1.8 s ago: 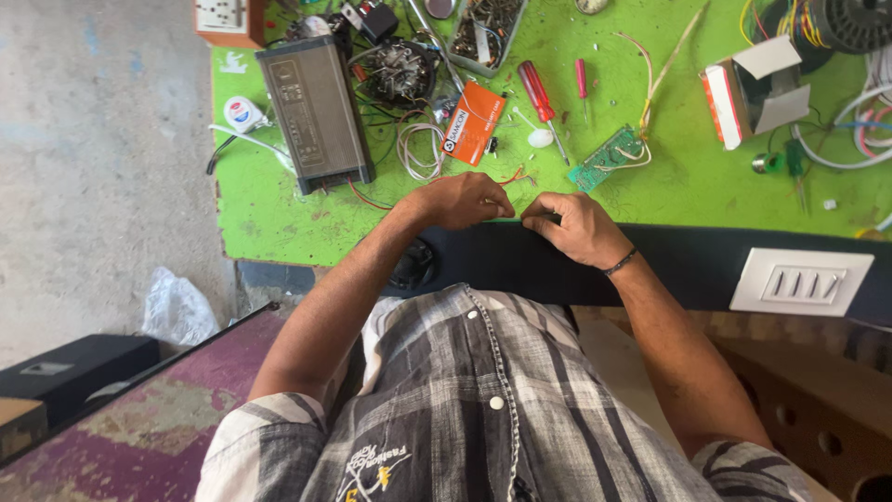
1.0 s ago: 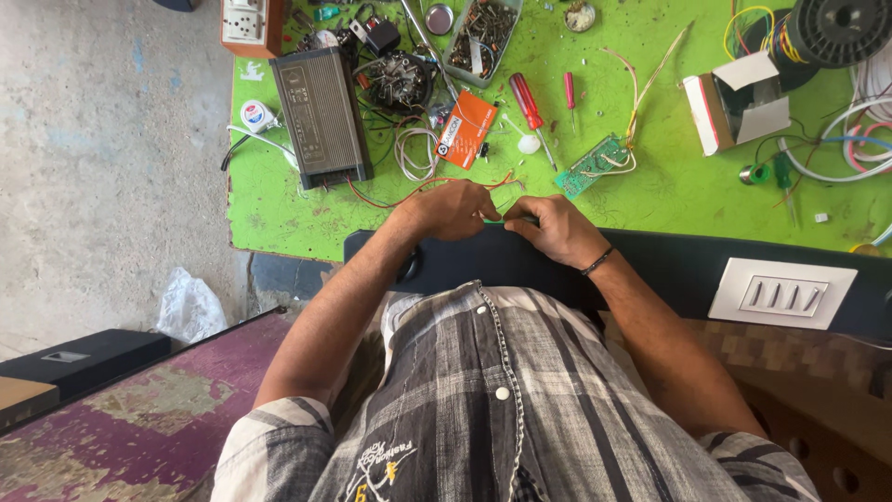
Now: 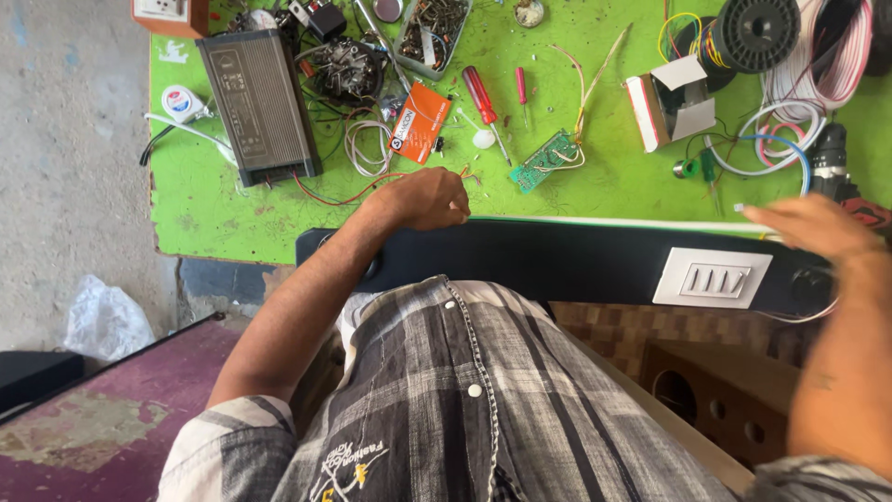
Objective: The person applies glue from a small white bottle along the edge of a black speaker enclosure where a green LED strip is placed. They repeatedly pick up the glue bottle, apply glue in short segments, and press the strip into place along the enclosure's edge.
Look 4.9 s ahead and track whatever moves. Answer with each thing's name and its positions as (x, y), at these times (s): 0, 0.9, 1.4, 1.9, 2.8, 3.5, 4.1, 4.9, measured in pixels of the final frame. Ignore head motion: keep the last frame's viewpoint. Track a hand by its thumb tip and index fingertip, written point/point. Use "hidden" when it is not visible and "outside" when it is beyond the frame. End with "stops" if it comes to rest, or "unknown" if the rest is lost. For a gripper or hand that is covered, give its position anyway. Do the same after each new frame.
green LED strip: (571, 220) (581, 224) (592, 221) (581, 218) (604, 221) (606, 220) (603, 218) (587, 212)
left hand: (456, 218)/(462, 217) (457, 221)/(462, 212) (462, 215)/(457, 210) (464, 214)/(460, 208) (471, 213)/(476, 208) (472, 214)/(484, 211) (467, 212)/(482, 209) (471, 213)/(492, 216)
right hand: (738, 212)/(774, 233) (489, 220)/(485, 214) (488, 218)/(487, 212) (487, 215)/(485, 208) (493, 215)/(493, 213) (494, 214)/(495, 211) (505, 216)/(504, 210) (509, 222)/(509, 203)

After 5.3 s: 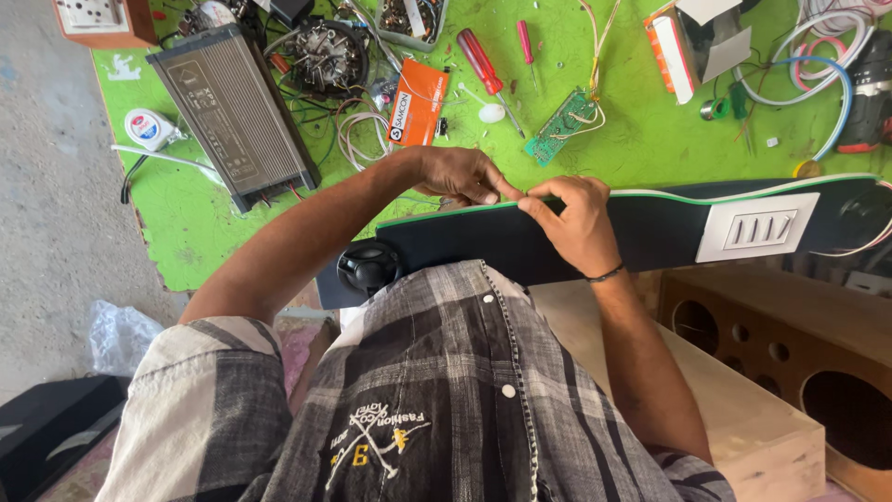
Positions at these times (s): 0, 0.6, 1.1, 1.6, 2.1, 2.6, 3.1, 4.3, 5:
small white glue bottle: (491, 113) (491, 113) (491, 113) (551, 101) (540, 250) (530, 245) (532, 241) stops
green LED strip: (623, 192) (640, 197) (585, 191) (593, 190) (623, 195) stops
long black speaker panel with switches: (613, 234) (609, 239) (595, 232) (600, 230) (621, 237) (614, 239) stops
right hand: (522, 205)/(536, 200) (543, 165)/(555, 149) (493, 137)/(492, 93) (546, 110)/(554, 84) (541, 263)/(545, 236) (524, 251)/(533, 236) (525, 244)/(534, 229) (524, 234)/(534, 219) (514, 237)/(528, 219)

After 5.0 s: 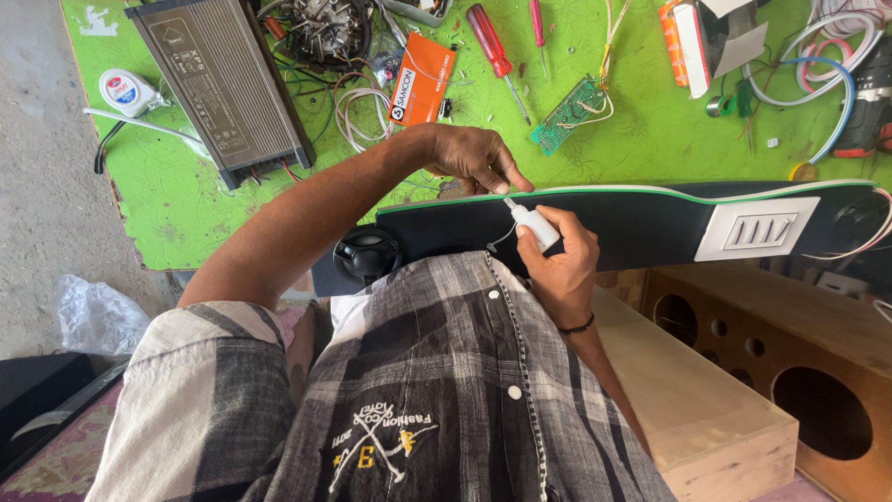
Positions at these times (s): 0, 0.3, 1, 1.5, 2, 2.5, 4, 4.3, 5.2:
small white glue bottle: (535, 227) (542, 226) (537, 227) (536, 226) (539, 224) (540, 225) (529, 57) stops
green LED strip: (627, 188) (628, 188) (629, 187) (627, 187) (626, 187) (625, 187) (584, 188) (613, 186) (629, 185)
long black speaker panel with switches: (620, 230) (621, 230) (622, 229) (621, 229) (620, 229) (619, 229) (596, 231) (607, 230) (631, 231)
left hand: (505, 196)/(523, 192) (506, 194)/(524, 192) (507, 194)/(524, 192) (506, 194)/(524, 192) (504, 194)/(524, 189) (504, 195)/(524, 190) (506, 199)/(525, 194) (504, 196)/(525, 190) (498, 187)/(498, 188)
right hand: (523, 228)/(538, 211) (534, 223)/(542, 210) (526, 227)/(537, 211) (521, 226)/(537, 207) (530, 227)/(539, 207) (535, 227)/(541, 209) (515, 64)/(542, 2) (549, 90)/(560, 71) (526, 198)/(525, 195)

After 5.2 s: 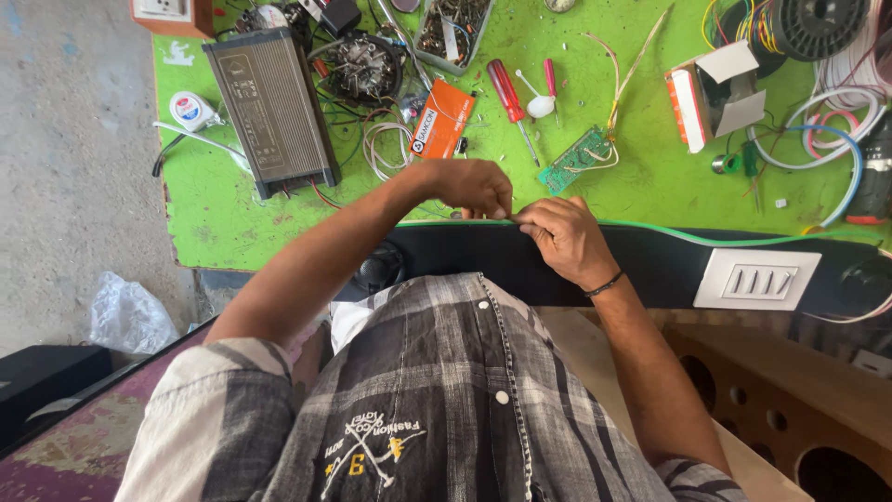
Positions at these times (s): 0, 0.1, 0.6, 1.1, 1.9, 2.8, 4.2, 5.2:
green LED strip: (620, 223) (620, 224) (626, 229) (507, 230) (411, 238) (406, 225) (529, 239) (633, 231)
long black speaker panel with switches: (620, 266) (620, 267) (626, 273) (635, 279) (543, 277) (533, 260) (636, 283) (620, 277)
left hand: (500, 216)/(501, 219) (492, 227)/(503, 219) (479, 244)/(503, 220) (432, 229)/(434, 205) (528, 261)/(510, 231) (505, 253)/(513, 227) (526, 271)/(521, 239) (537, 262)/(529, 231)
right hand: (522, 227)/(521, 224) (524, 228)/(523, 225) (530, 239)/(523, 226) (533, 243)/(525, 229) (529, 246)/(518, 226) (519, 239)/(514, 214) (539, 248)/(534, 235) (882, 219)/outside

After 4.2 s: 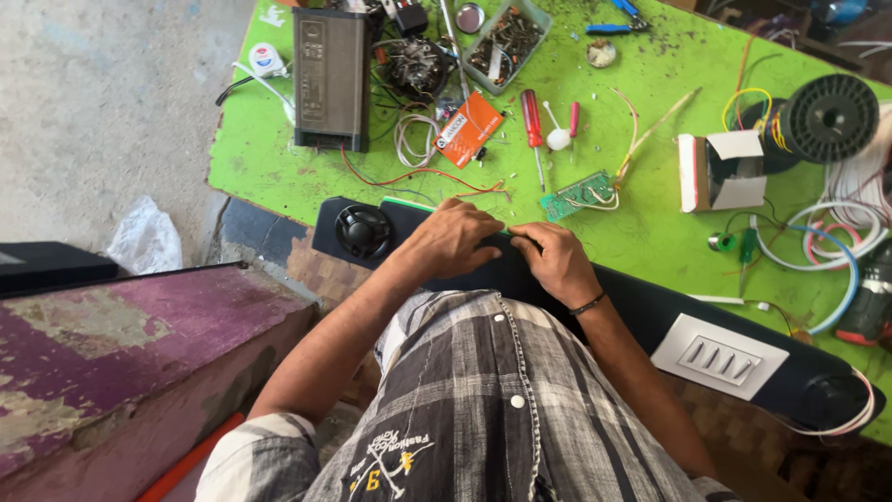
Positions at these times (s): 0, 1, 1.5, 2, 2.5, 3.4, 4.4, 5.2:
green LED strip: (507, 230) (607, 258) (573, 242) (633, 266) (641, 268) (647, 274) (631, 263) (638, 256)
left hand: (496, 257)/(501, 229) (507, 251)/(509, 223) (499, 248)/(507, 224) (488, 235)/(504, 225) (477, 229)/(505, 219) (515, 231)/(522, 227) (524, 231)/(539, 233) (524, 231)/(544, 237)
right hand: (514, 241)/(513, 229) (850, 315)/(865, 323) (585, 259)/(591, 232) (533, 239)/(533, 232) (533, 239)/(523, 230) (538, 238)/(535, 231) (553, 240)/(555, 235) (560, 240)/(561, 233)

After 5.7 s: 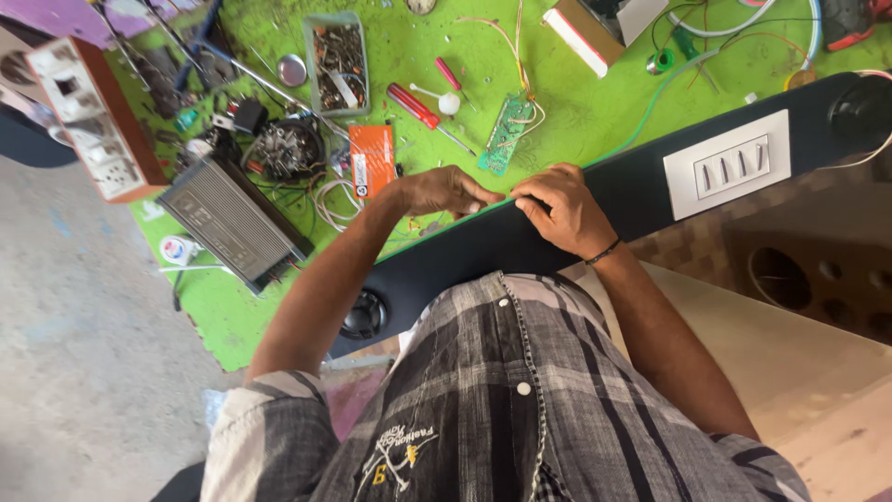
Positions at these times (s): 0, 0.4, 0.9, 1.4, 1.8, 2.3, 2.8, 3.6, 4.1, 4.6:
small white glue bottle: (449, 103) (449, 103) (449, 103) (485, 92) (566, 224) (531, 243) (535, 227) (532, 225) (546, 220) (545, 221)
green LED strip: (592, 165) (595, 170) (529, 192) (550, 173) (568, 170) (559, 176) (558, 174) stops
long black speaker panel with switches: (592, 216) (589, 219) (555, 228) (570, 213) (593, 203) stops
right hand: (518, 203)/(518, 195) (516, 208)/(518, 196) (439, 123)/(430, 71) (469, 98)/(469, 77) (555, 236)/(547, 209) (519, 259)/(524, 233) (518, 237)/(520, 212) (514, 234)/(516, 209) (532, 229)/(531, 206) (532, 231)/(532, 208)

